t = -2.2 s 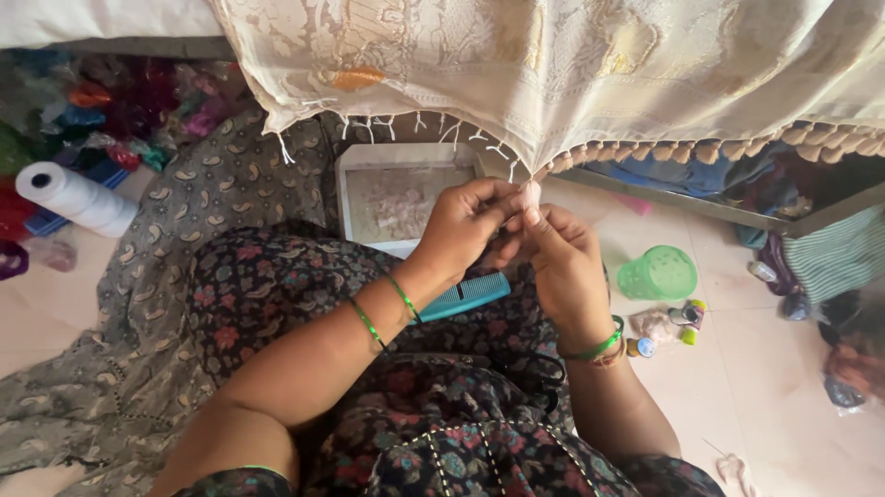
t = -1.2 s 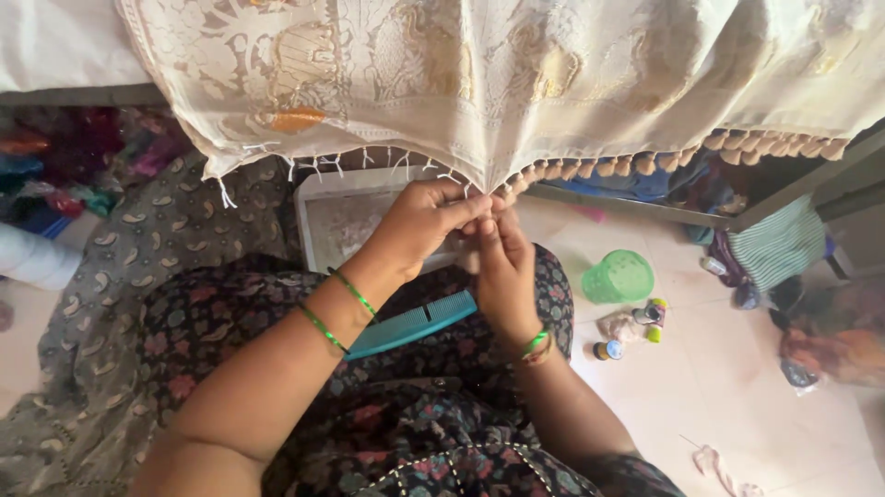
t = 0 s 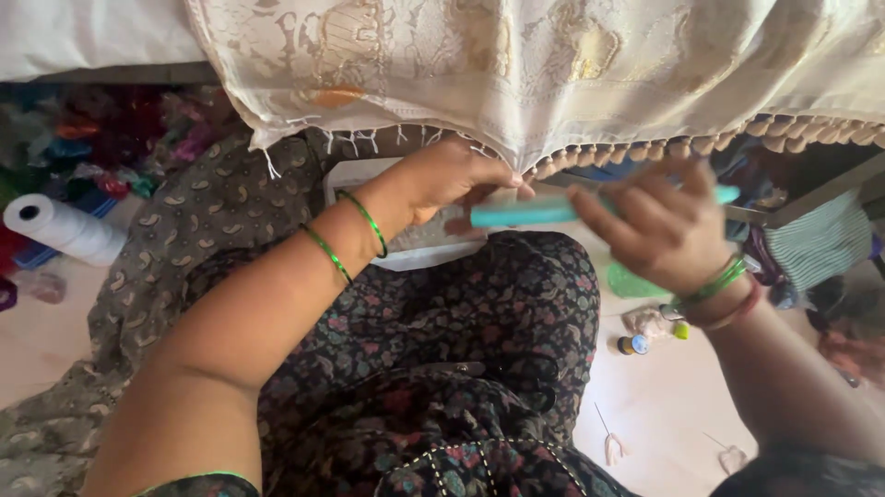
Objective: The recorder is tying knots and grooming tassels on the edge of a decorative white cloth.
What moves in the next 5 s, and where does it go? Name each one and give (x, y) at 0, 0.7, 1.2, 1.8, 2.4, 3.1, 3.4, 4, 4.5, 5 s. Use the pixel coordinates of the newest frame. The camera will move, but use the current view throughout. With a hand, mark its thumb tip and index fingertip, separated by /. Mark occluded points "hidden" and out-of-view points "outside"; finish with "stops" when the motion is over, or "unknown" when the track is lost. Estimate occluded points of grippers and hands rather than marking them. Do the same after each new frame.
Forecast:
teal plastic comb: (597, 206) (571, 227) (509, 283) (424, 319) stops
long beige tassel thread bundle: (498, 199) (484, 207) (474, 217) (489, 248) (489, 213) (498, 214) (494, 224) (483, 221) (487, 196) (469, 209)
left hand: (510, 176)/(521, 196) (505, 180)/(506, 191) (495, 180)/(503, 196) (495, 214)/(505, 222) (500, 190)/(506, 194) (509, 187)/(517, 186) (504, 177)/(513, 181) (495, 182)/(493, 193) (498, 182)/(504, 177) (481, 158)/(493, 164)
right hand: (580, 214)/(568, 200) (562, 229)/(549, 214) (509, 294)/(496, 276) (518, 183)/(502, 191) (508, 193)/(520, 182) (514, 195)/(492, 199) (545, 173)/(541, 177) outside (506, 159)/(504, 160) (697, 239)/(688, 227)

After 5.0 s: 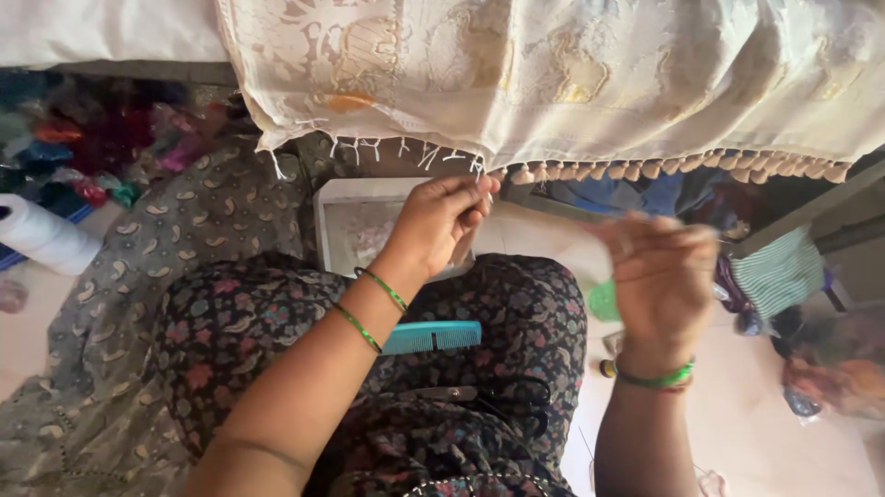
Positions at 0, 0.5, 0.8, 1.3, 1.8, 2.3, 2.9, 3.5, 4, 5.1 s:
long beige tassel thread bundle: (470, 232) (484, 242) (480, 256) (486, 245) (475, 224) (462, 239) (465, 233) (468, 226) (466, 193) hidden
left hand: (483, 185)/(493, 191) (504, 196)/(511, 205) (492, 207)/(501, 209) (500, 192)/(511, 201) (500, 192)/(503, 201) (495, 197)/(498, 204) (483, 190)/(481, 183) (488, 200)/(489, 198) (479, 186)/(470, 179) (476, 190)/(473, 183)
right hand: (682, 263)/(675, 252) (541, 243)/(536, 212) (499, 259)/(479, 203) (500, 259)/(511, 209) (527, 204)/(521, 199) (518, 177)/(510, 177) (483, 161)/(480, 156) (524, 200)/(520, 189) (480, 153)/(473, 149) (479, 158)/(473, 156)

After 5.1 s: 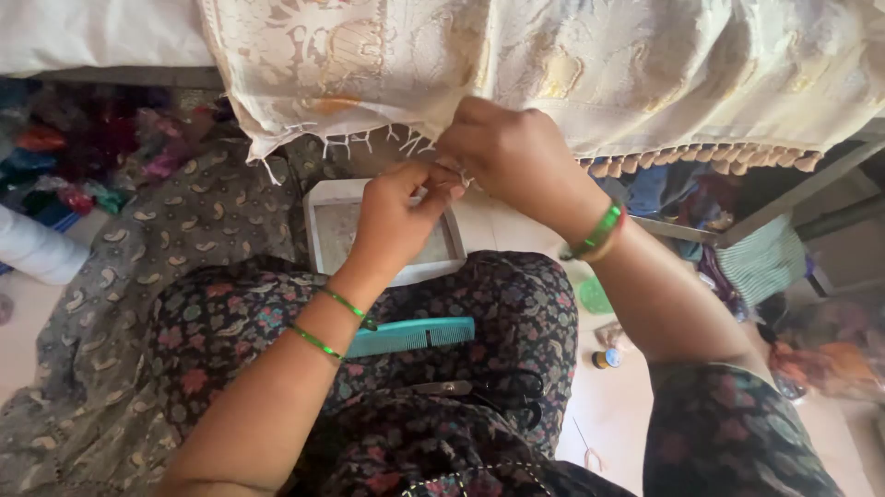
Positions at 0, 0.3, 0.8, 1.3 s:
long beige tassel thread bundle: hidden hidden (476, 213) (466, 241)
left hand: (457, 190)/(453, 183) (457, 194)/(457, 184) (478, 211)/(471, 206) (455, 192)/(454, 193)
right hand: (458, 158)/(452, 156) (465, 161)/(460, 152) (491, 201)/(489, 199) (488, 199)/(485, 203)

